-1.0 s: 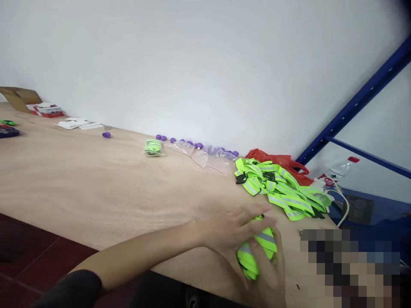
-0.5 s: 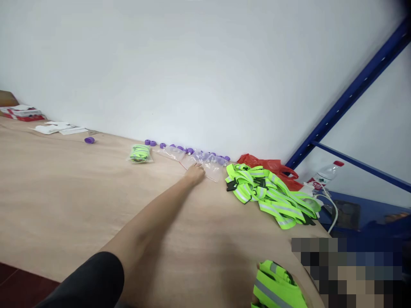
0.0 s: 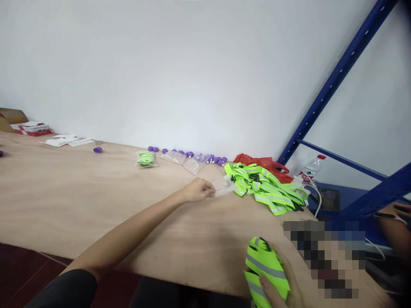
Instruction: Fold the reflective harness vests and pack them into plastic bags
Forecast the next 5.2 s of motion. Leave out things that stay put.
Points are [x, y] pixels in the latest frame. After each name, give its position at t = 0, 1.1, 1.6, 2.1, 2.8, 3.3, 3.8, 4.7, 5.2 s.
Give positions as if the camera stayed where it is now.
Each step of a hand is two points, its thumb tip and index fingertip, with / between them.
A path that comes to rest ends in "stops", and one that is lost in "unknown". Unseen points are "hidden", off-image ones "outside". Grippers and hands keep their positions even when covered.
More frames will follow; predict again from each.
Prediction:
folded neon green reflective vest: hidden [223, 265] [223, 270] [223, 264] [227, 252] [235, 247] [237, 239] [219, 223] [222, 222]
clear plastic zip bag: [220, 187] [215, 227] [220, 230] [225, 215] [233, 215] [229, 211] [221, 212] [205, 199] [204, 195]
left hand: [213, 191]/[213, 197] [214, 241]/[212, 236] [216, 240]/[210, 235] [211, 226]/[217, 229] [220, 243]/[238, 230] [217, 225]/[227, 220] [226, 237]/[232, 236] [223, 214]/[226, 209] [224, 219]/[224, 208]

